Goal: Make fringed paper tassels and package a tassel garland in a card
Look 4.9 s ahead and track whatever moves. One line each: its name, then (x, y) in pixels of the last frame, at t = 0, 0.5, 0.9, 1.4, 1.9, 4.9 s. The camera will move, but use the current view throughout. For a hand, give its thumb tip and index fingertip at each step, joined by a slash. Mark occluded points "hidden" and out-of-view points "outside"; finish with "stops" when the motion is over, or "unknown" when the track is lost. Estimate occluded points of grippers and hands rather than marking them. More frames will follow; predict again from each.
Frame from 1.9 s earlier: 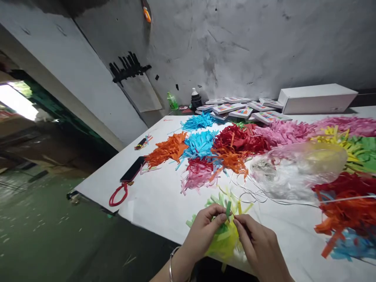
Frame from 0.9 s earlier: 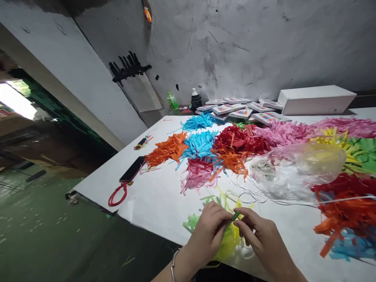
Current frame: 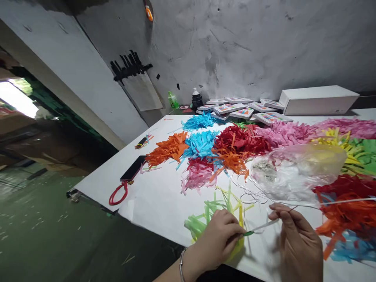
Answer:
green paper tassel: (204, 220) (210, 211) (247, 206) (306, 199) stops
yellow paper tassel: (235, 247) (237, 249) (203, 177) (249, 240) (245, 238) (308, 218)
white string with needle: (267, 223) (266, 223) (261, 218) (252, 212) (251, 210) hidden
left hand: (241, 234)/(248, 237) (246, 211)/(243, 214) (181, 165)/(180, 166) (241, 211)/(238, 212) (241, 212)/(238, 214) (189, 181)/(192, 179)
right hand: (277, 212)/(273, 214) (277, 221)/(268, 219) unknown

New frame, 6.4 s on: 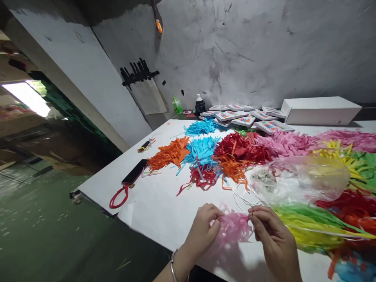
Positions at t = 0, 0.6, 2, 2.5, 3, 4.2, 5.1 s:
pink paper tassel: (232, 229) (235, 223) (239, 257) (238, 262) (241, 265) stops
red paper tassel: (203, 177) (203, 177) (203, 177) (203, 177) (203, 177) (202, 176) (223, 216)
white string with needle: (244, 201) (249, 203) (251, 216) (251, 217) (252, 217) (249, 212) (254, 209)
left hand: (215, 220)/(224, 219) (216, 214)/(224, 209) (245, 228)/(245, 241) (245, 230)/(246, 241) (247, 231)/(247, 243) (196, 173)/(199, 173) (223, 213)/(222, 215)
right hand: (252, 219)/(249, 221) (257, 225)/(254, 227) (251, 233)/(248, 238) (250, 234)/(246, 238) (251, 240)/(248, 241) (261, 210)/(260, 210) (250, 240)/(242, 239)

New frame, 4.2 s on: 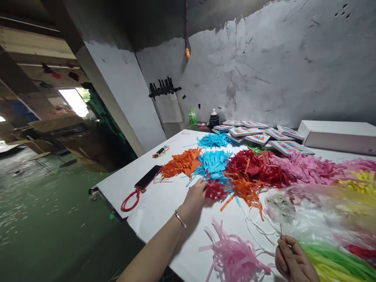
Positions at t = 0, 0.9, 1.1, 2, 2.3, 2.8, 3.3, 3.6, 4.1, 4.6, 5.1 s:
red paper tassel: (215, 190) (246, 244) (248, 250) (268, 272) (268, 272) (268, 273) (260, 266) (243, 259) outside stops
light blue paper tassel: (217, 175) (217, 175) (217, 175) (217, 175) (217, 175) (217, 175) (217, 175) (217, 175) (220, 199) (233, 234) (230, 233)
white string with needle: (266, 241) (275, 240) (276, 240) (277, 252) (275, 252) (275, 252) (272, 247) (271, 247) (317, 269) (269, 250) (273, 250)
left hand: (209, 187)/(212, 187) (239, 238)/(236, 239) (236, 236)/(234, 239) (256, 253)/(259, 253) (254, 253)/(257, 252) (252, 253)/(257, 251) (256, 267)/(268, 265) (265, 280)/(278, 279) (225, 216)/(231, 224) (250, 248)/(252, 248) (255, 253)/(260, 251)
right hand: (280, 242)/(279, 242) (271, 278)/(261, 274) (273, 273)/(265, 269) (276, 276)/(270, 275) (276, 278)/(270, 280) (275, 278)/outside (272, 265)/(264, 256) (287, 261)/(283, 261) (318, 277)/(314, 267) (264, 277)/(254, 275) (266, 276)/(258, 280)

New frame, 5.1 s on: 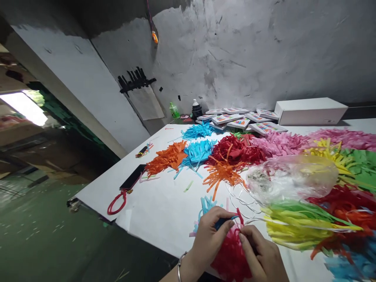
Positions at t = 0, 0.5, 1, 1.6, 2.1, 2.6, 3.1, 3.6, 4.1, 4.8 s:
left hand: (232, 222)/(237, 219) (230, 219)/(236, 216) (229, 217)/(235, 216) (231, 217)/(235, 216) (231, 218)/(234, 217) (230, 219)/(236, 217) (228, 223)/(235, 221) (230, 231)/(229, 216) (230, 230)/(233, 215) (229, 232)/(235, 215)
right hand: (241, 237)/(236, 242) (239, 237)/(236, 244) (238, 233)/(237, 245) (238, 232)/(238, 244) (240, 234)/(237, 246) (240, 233)/(240, 246) (241, 234)/(239, 246) (239, 232)/(238, 238) (242, 242)/(236, 238) (241, 245)/(236, 237)

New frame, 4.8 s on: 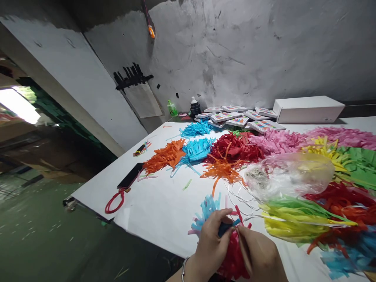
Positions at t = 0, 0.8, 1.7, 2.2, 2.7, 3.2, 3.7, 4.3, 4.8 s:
light blue paper tassel: (209, 211) (209, 217) (242, 206) stops
orange paper tassel: (222, 171) (222, 171) (219, 170) (226, 210) (249, 243) (246, 244) (249, 248) (245, 248) (245, 251)
white string with needle: (247, 215) (247, 213) (259, 209) (257, 210) (263, 211) (270, 219) (267, 223) stops
left hand: (228, 229)/(233, 213) (230, 214)/(231, 223) (238, 167)/(237, 161) (236, 193)/(236, 196) (249, 226)/(249, 231) (234, 212)/(240, 205) (247, 225)/(252, 227) (244, 223)/(247, 224) (248, 223)/(246, 230)
right hand: (240, 242)/(234, 234) (243, 232)/(239, 237) (263, 210)/(258, 214) (260, 214)/(255, 213) (259, 226)/(252, 224) (258, 246)/(259, 231) (273, 237)/(269, 230) (261, 239)/(255, 236) (261, 239)/(254, 237)

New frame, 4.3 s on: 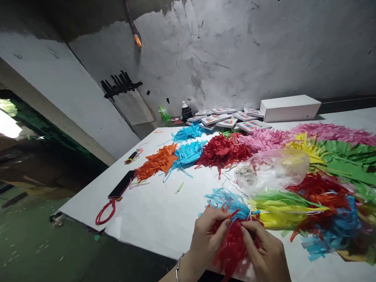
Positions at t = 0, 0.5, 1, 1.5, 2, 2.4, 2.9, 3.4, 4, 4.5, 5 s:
orange paper tassel: (228, 241) (227, 244) (225, 245) (228, 245) stops
left hand: (229, 219)/(231, 220) (231, 219)/(231, 226) (229, 218)/(228, 225) (232, 224)/(235, 231) (232, 227)/(234, 234) (233, 231)/(234, 238) (234, 229)/(238, 222) (232, 223)/(235, 224) (231, 219)/(231, 224) (231, 219)/(229, 223) (232, 224)/(233, 228)
right hand: (244, 232)/(239, 230) (244, 232)/(238, 231) (242, 232)/(236, 230) (239, 228)/(237, 218) (239, 231)/(236, 220) (236, 232)/(231, 223) (235, 233)/(230, 233) (238, 233)/(234, 239) (240, 235)/(236, 238) (242, 238)/(236, 234) (238, 233)/(235, 224)

